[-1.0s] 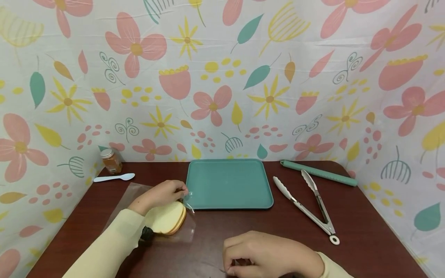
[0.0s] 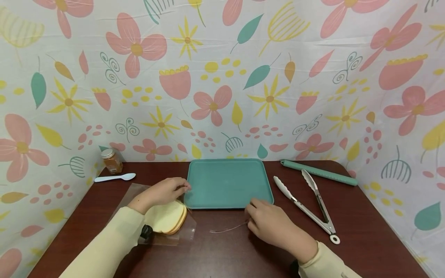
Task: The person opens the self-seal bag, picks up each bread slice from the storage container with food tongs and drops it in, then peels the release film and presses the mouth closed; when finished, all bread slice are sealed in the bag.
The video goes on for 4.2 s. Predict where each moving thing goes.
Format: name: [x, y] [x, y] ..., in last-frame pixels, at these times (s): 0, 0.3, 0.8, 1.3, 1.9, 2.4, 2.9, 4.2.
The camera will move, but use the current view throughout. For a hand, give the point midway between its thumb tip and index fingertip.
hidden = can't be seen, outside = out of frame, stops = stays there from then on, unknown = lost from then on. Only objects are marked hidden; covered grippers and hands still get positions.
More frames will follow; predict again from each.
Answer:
clear self-seal bag with bread slices: [161, 216] [161, 216] [161, 215] [161, 216] [160, 215] [178, 197] [182, 208] [171, 222]
left hand: [196, 189] [195, 191] [195, 192] [195, 192] [190, 189] [158, 166] [147, 175] [128, 201]
right hand: [256, 220] [224, 245] [177, 270] [168, 256] [174, 244] [206, 197] [220, 179] [222, 184]

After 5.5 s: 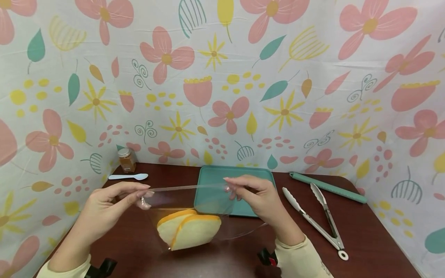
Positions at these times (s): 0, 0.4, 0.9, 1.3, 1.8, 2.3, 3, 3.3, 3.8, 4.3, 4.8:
clear self-seal bag with bread slices: [188, 222] [189, 224] [190, 226] [191, 226] [192, 226] [192, 229] [193, 234] [194, 239] [193, 236] [194, 234] [189, 230]
left hand: [152, 194] [151, 198] [153, 205] [153, 200] [160, 208] [162, 204] [160, 214] [162, 217] [166, 217] [162, 218] [155, 214]
right hand: [236, 186] [237, 190] [239, 191] [240, 192] [236, 194] [235, 195] [217, 194] [182, 218] [178, 219] [192, 217] [224, 205]

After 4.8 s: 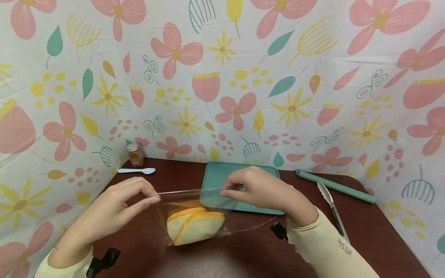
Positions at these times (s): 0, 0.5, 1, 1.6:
clear self-seal bag with bread slices: [195, 221] [167, 227] [164, 220] [164, 217]
left hand: [163, 204] [129, 199] [150, 184] [157, 182]
right hand: [230, 198] [223, 197] [202, 182] [229, 182]

